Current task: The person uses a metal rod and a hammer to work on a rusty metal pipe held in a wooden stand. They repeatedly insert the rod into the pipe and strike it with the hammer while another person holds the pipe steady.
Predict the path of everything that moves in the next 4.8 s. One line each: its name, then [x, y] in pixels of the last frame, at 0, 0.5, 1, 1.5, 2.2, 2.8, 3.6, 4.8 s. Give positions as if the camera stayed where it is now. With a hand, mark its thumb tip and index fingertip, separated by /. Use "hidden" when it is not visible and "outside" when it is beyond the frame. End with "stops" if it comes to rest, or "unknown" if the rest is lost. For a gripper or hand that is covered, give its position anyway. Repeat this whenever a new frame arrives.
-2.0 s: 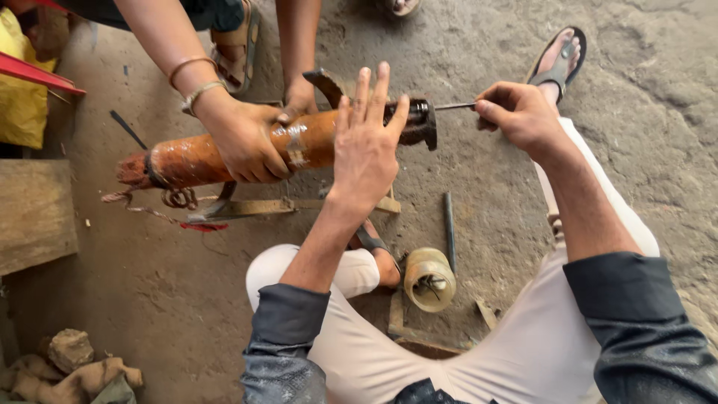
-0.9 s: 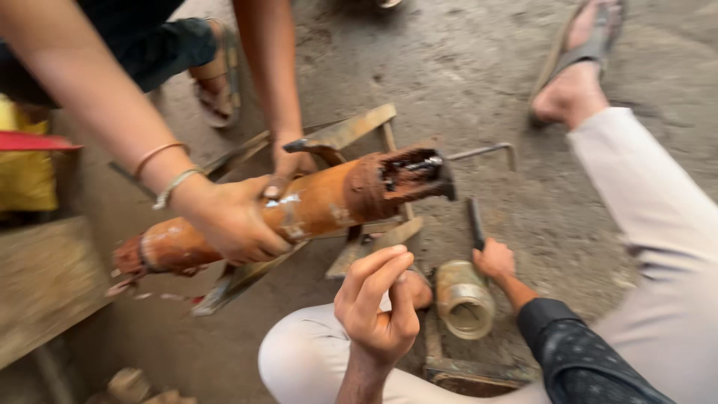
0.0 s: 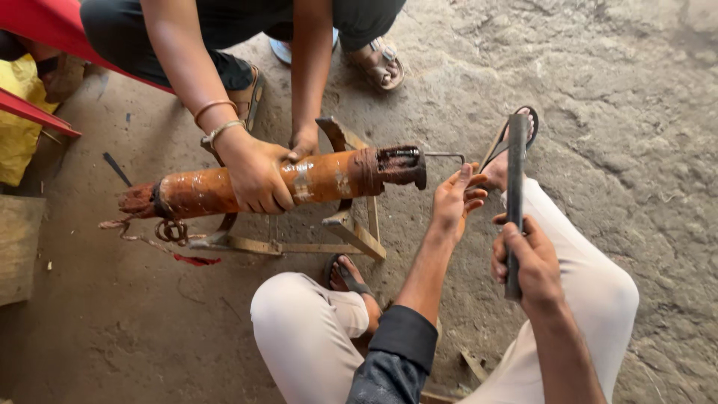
grey metal tube: [515, 204] [416, 183] [421, 176] [414, 174] [445, 162] [437, 170] [438, 172] [470, 130]
left hand: [465, 169]/[478, 168] [464, 158]/[480, 160] [467, 159]/[484, 173] [464, 156]/[478, 172] [462, 158]/[471, 154] [461, 165]/[472, 162] [470, 186]/[478, 179] [405, 164]/[404, 159]
right hand: [507, 225]/[497, 220] [438, 225]/[435, 211] [444, 223]/[447, 200] [437, 220]/[440, 198] [468, 217]/[465, 192] [458, 217]/[460, 181] [471, 222]/[471, 189] [446, 157]/[459, 142]

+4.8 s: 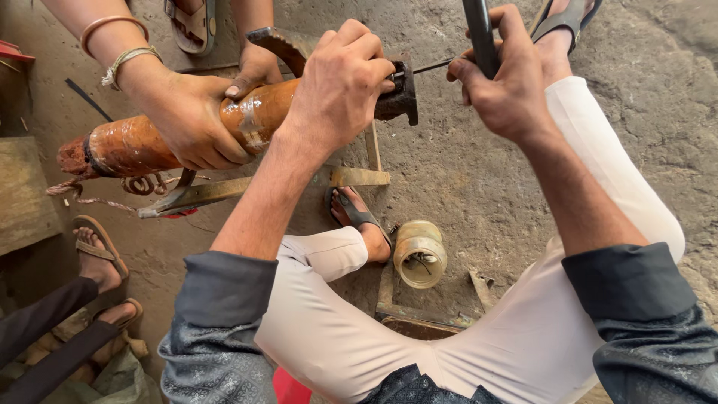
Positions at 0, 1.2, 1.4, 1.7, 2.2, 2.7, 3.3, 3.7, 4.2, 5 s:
L-shaped hex key: [433, 66] [497, 80] [504, 81] [497, 104] [481, 93] [492, 134] [469, 91] [452, 85] [440, 58] [450, 49]
grey metal tube: [480, 28] [540, 113] [547, 116] [530, 79] [518, 83] [530, 85] [528, 71] [522, 71] [513, 24] outside
small plastic jar: [420, 254] [420, 254] [420, 254] [420, 254] [420, 254] [439, 283] [438, 279] [434, 272] stops
left hand: [390, 83]/[387, 75] [372, 137]/[363, 124] [395, 226]/[391, 217] [394, 212]/[392, 210] [417, 214]/[408, 209] [435, 267]/[446, 241] [446, 261]/[440, 230] [414, 237]/[410, 208] [384, 214]/[384, 191] [291, 131]/[279, 87]
right hand: [452, 63]/[472, 37] [508, 63]/[507, 68] [519, 65]/[511, 76] [502, 88]/[511, 74] [487, 81]/[498, 85] [507, 118]/[514, 100] [505, 102]/[493, 84] [500, 90]/[486, 77] [488, 59]/[476, 49] [495, 40]/[485, 35]

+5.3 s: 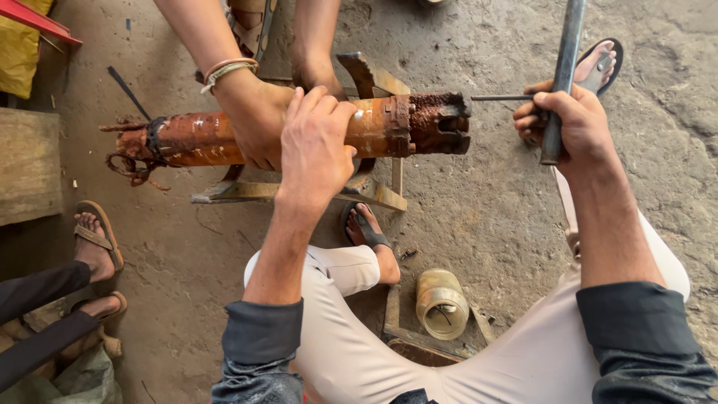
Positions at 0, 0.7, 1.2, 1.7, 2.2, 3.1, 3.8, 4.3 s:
L-shaped hex key: [501, 98] [491, 100] [454, 105] [451, 108] [445, 108] [445, 109] [443, 107] [448, 105]
grey metal tube: [564, 73] [548, 68] [511, 81] [519, 89] [517, 95] [515, 100] [512, 95] [567, 81]
right hand: [543, 98]/[533, 91] [520, 95]/[516, 90] [487, 105]/[490, 102] [488, 110]/[494, 109] [484, 111]/[488, 112] [483, 110]/[487, 112] [477, 110]/[484, 112] [513, 121]/[520, 128]

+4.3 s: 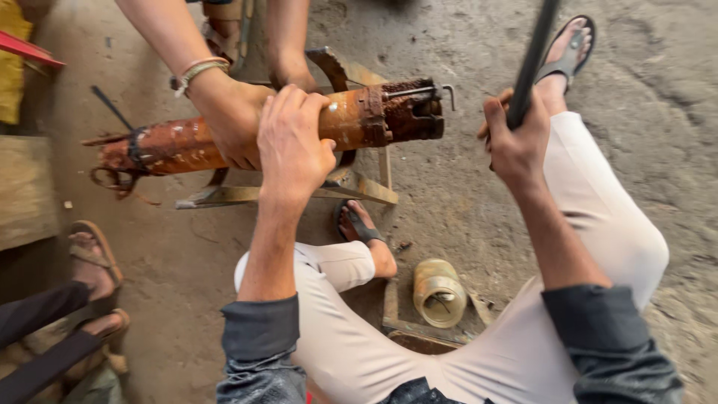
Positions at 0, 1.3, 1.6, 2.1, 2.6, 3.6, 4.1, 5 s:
L-shaped hex key: [422, 91] [440, 92] stops
grey metal tube: [534, 56] [514, 98] [473, 105] [465, 109] [466, 103] [508, 122] [512, 107] [478, 168]
left hand: [331, 141]/[326, 103] [421, 88]/[413, 88] stops
right hand: [486, 101]/[493, 108] [452, 130]/[459, 151] [450, 128]/[455, 150] [452, 124]/[453, 144] [452, 125]/[458, 144] [484, 117]/[479, 142] [466, 139]/[475, 158] [483, 203]/[475, 202]

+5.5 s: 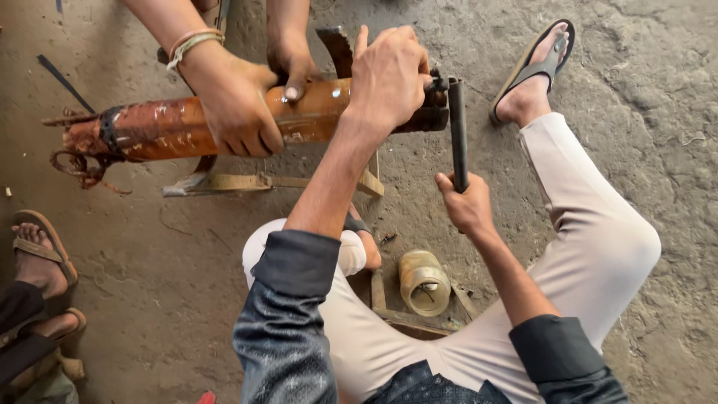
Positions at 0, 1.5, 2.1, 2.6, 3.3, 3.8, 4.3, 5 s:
L-shaped hex key: [438, 83] [420, 112] [418, 127] [432, 109] [418, 84] [421, 100] [410, 92] [421, 88]
grey metal tube: [459, 144] [450, 136] [444, 103] [456, 34] outside [500, 155] [439, 140] [482, 34]
rusty orange pump pipe: [260, 119] [277, 108] [285, 91] [266, 102] [254, 115] [252, 116] [268, 119] [269, 117]
left hand: [427, 77]/[421, 79] [351, 52]/[350, 45] [353, 48]/[353, 34] [350, 50]/[351, 39] [351, 47]/[357, 37] [350, 43]/[353, 38] [353, 46]/[360, 41] [351, 45]/[355, 44]
right hand: [439, 177]/[446, 190] [429, 148]/[426, 138] [418, 57]/[428, 74] outside outside [510, 198]/[526, 198] [441, 168]/[439, 161] [497, 76]/[504, 71]

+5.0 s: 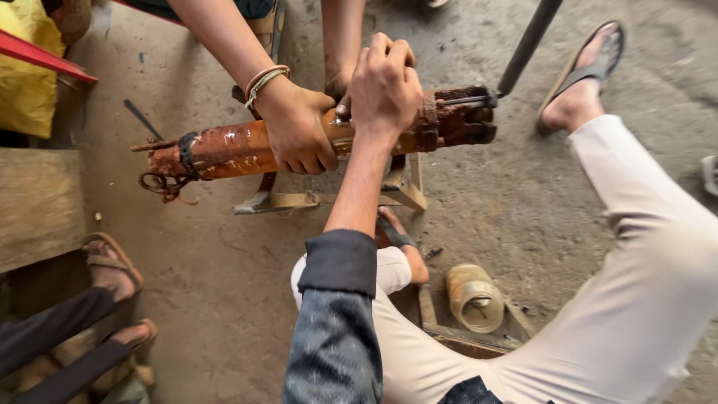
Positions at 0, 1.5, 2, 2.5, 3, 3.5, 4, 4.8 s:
grey metal tube: [530, 43] [485, 185] stops
rusty orange pump pipe: [323, 138] hidden hidden [334, 131] [338, 128] [335, 131] stops
right hand: [548, 83]/[555, 76] [515, 120]/[506, 118] [504, 105]/[506, 93] [513, 98]/[501, 115] [519, 103]/[520, 96] [518, 93]/[510, 100] [507, 90]/[510, 98] [525, 88]/[515, 96]

